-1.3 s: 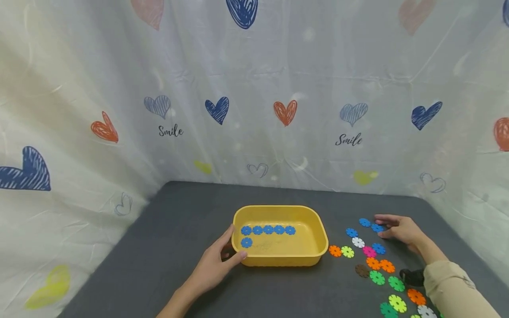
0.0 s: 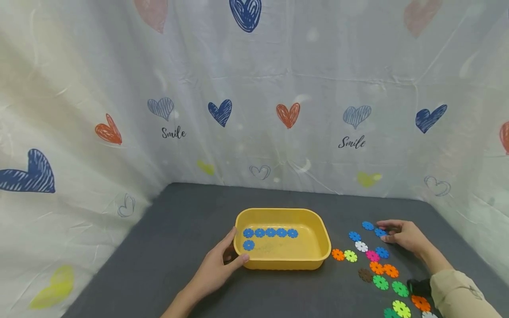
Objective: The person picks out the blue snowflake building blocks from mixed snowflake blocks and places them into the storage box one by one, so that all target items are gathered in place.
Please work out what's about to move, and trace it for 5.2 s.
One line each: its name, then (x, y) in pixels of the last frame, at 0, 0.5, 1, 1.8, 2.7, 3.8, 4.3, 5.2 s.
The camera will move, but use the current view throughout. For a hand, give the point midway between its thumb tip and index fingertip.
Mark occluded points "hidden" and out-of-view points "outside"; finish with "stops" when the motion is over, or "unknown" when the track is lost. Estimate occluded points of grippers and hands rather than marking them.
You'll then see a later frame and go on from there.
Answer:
blue snowflake block: (380, 232) (383, 234) (384, 235) (383, 238) (382, 236) (383, 237) (380, 231) (363, 229)
right hand: (379, 232) (379, 234) (379, 237) (379, 239) (378, 238) (377, 236) (373, 231) (357, 229)

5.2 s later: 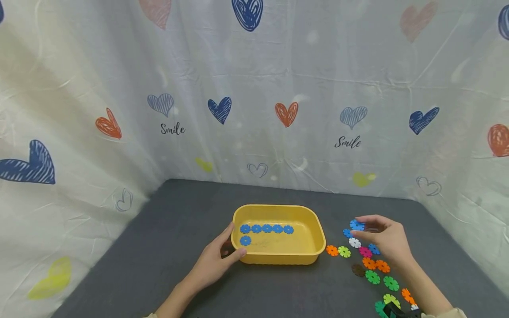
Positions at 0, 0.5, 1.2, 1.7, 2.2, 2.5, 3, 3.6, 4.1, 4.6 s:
blue snowflake block: (357, 225) (331, 232) (300, 236) (292, 238) (283, 238) (279, 237) (271, 235) (262, 237) (260, 240) (259, 241)
right hand: (351, 226) (325, 234) (295, 239) (288, 240) (279, 241) (274, 240) (267, 239) (256, 241) stops

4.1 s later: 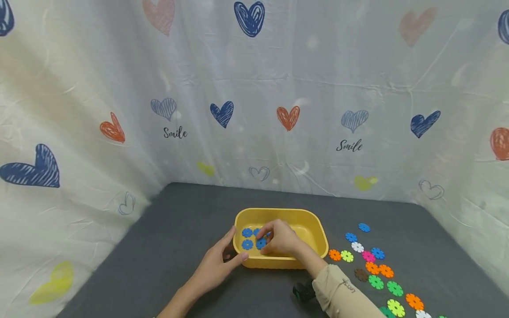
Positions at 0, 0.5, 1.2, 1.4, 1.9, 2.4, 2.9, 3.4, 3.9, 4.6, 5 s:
right hand: (257, 247) (257, 247) (258, 245) (258, 246) (258, 245) (258, 245) (259, 245) (258, 245) (271, 230) (346, 229) (373, 240)

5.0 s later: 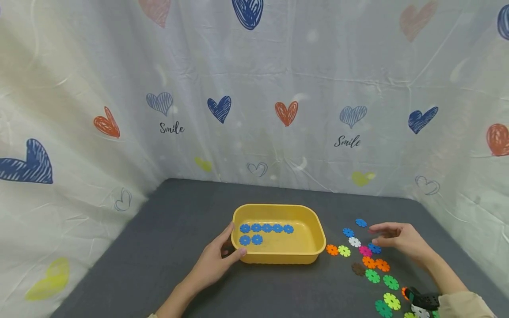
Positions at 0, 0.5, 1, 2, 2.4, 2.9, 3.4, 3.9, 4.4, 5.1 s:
right hand: (370, 236) (371, 245) (371, 246) (371, 247) (371, 247) (371, 247) (372, 248) (371, 248) (372, 250) (375, 251)

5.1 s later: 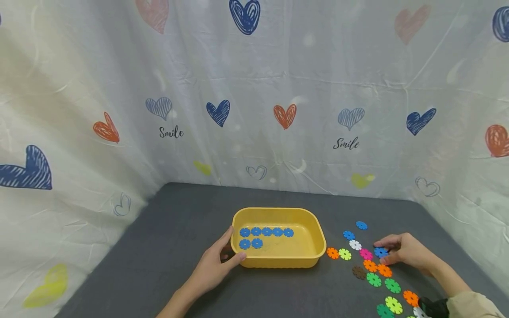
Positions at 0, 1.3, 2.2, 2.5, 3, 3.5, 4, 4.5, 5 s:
blue snowflake block: (381, 253) (379, 249) (377, 244) (377, 245) (375, 244) (375, 246) (372, 247) (366, 248) (362, 247)
right hand: (375, 254) (375, 250) (370, 245) (371, 246) (369, 244) (370, 246) (365, 248) (359, 247) (357, 246)

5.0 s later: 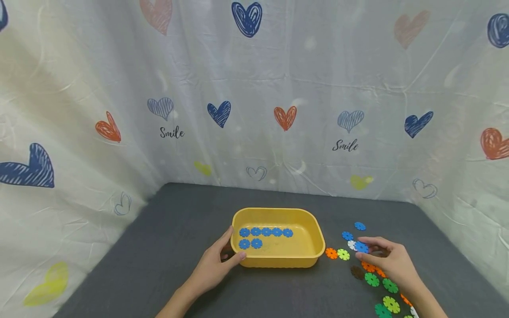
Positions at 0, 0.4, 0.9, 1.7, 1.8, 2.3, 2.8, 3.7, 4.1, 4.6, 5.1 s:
blue snowflake block: (361, 247) (357, 248) (348, 248) (325, 253) (322, 253) (313, 255) (303, 255) (293, 244) (287, 242) (282, 235) (276, 234)
right hand: (356, 246) (351, 247) (341, 246) (319, 251) (316, 252) (306, 254) (298, 254) (287, 245) (281, 243) (277, 237) (271, 236)

